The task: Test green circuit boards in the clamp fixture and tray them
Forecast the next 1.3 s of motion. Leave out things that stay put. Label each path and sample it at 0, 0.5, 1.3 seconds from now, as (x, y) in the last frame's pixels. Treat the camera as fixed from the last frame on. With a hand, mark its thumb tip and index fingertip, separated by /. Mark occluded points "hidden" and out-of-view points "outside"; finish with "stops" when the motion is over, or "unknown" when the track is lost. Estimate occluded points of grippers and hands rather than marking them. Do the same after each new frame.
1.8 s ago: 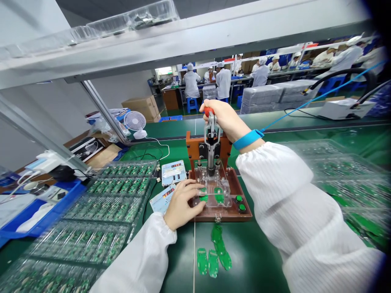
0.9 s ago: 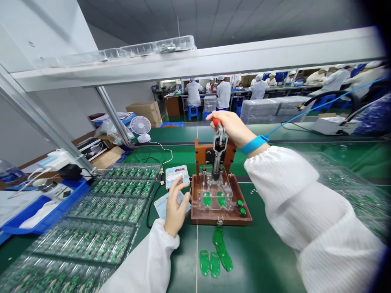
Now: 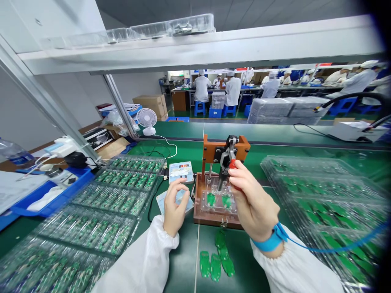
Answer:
red-handled clamp lever: (234, 166) (237, 176) (237, 176)
left hand: (186, 191)/(188, 192) (190, 191)/(192, 192) (184, 207)/(186, 178)
right hand: (231, 189)/(230, 177) (244, 186)/(236, 177) (241, 183)/(237, 179)

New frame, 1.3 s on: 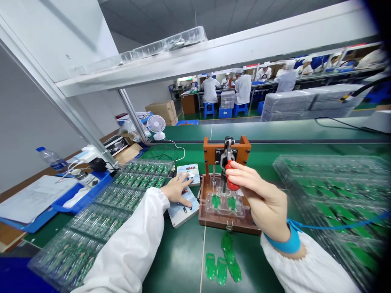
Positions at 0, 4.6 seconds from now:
right hand: (239, 184)/(229, 180) (231, 190)/(224, 178)

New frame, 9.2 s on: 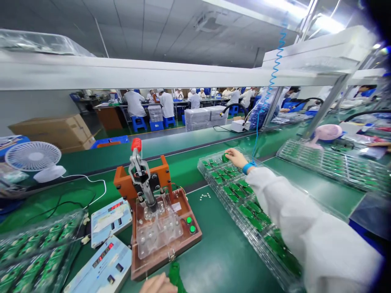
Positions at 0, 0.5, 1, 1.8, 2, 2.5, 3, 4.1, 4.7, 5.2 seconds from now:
red-handled clamp lever: (137, 146) (137, 146) (137, 146) (137, 146) (137, 146) (137, 146) (137, 146) (137, 146) (131, 137) (140, 218)
green circuit board: (227, 155) (220, 157) (215, 165) (215, 165) (215, 165) (215, 165) (215, 165) (215, 165) hidden hidden
green circuit board: (225, 159) (209, 165) (209, 165) (209, 165) (209, 165) (209, 165) (209, 165) (209, 165) hidden hidden
green circuit board: hidden hidden hidden outside outside outside (149, 240) stops
green circuit board: (177, 291) (177, 291) (177, 291) (177, 292) outside outside (168, 233) (161, 239) stops
right hand: (221, 155)/(222, 154) (216, 154)/(218, 153) (216, 166)/(216, 163) outside/(169, 290) outside outside/(161, 290) (170, 236)/(166, 227) (184, 191)/(179, 187) (115, 110)/(117, 129) (136, 226)/(118, 218)

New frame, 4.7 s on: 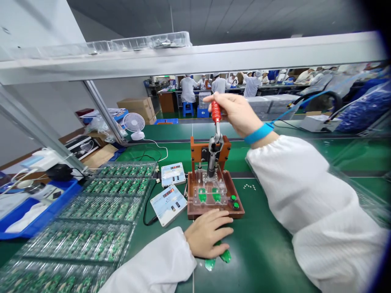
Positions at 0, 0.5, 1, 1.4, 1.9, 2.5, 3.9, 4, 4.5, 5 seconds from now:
red-handled clamp lever: (216, 111) (225, 166) (218, 172) (219, 172) (218, 172) (218, 172) (218, 172) (218, 172) (217, 172) (224, 129)
left hand: (230, 247)/(232, 232) (230, 246)/(231, 235) (232, 245)/(233, 234) (232, 244)/(232, 239) (177, 205)/(176, 177) (178, 208)/(177, 178) (172, 211)/(172, 179) (172, 211)/(172, 179) (172, 211)/(172, 179) (185, 184)/(185, 184)
right hand: (211, 87)/(204, 104) (221, 170)/(211, 161) (218, 187)/(212, 170) (218, 184)/(213, 171) (217, 184)/(214, 171) (217, 184)/(214, 171) (217, 184)/(213, 171) (217, 184)/(213, 171) (216, 184)/(212, 171) (224, 121)/(213, 108)

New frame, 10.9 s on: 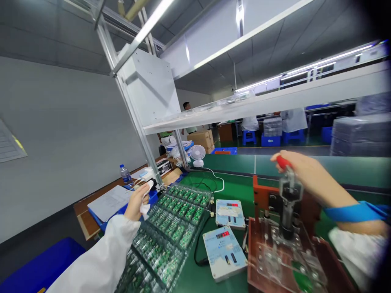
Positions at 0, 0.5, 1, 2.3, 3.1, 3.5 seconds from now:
white wiping cloth: (146, 200) (249, 263) (266, 259) (270, 253) (259, 259) (275, 276)
left hand: (151, 184)/(153, 184) (243, 269)/(254, 269) (257, 259)/(268, 260) (264, 259)/(275, 263) (264, 254)/(269, 254) (279, 272)/(273, 268)

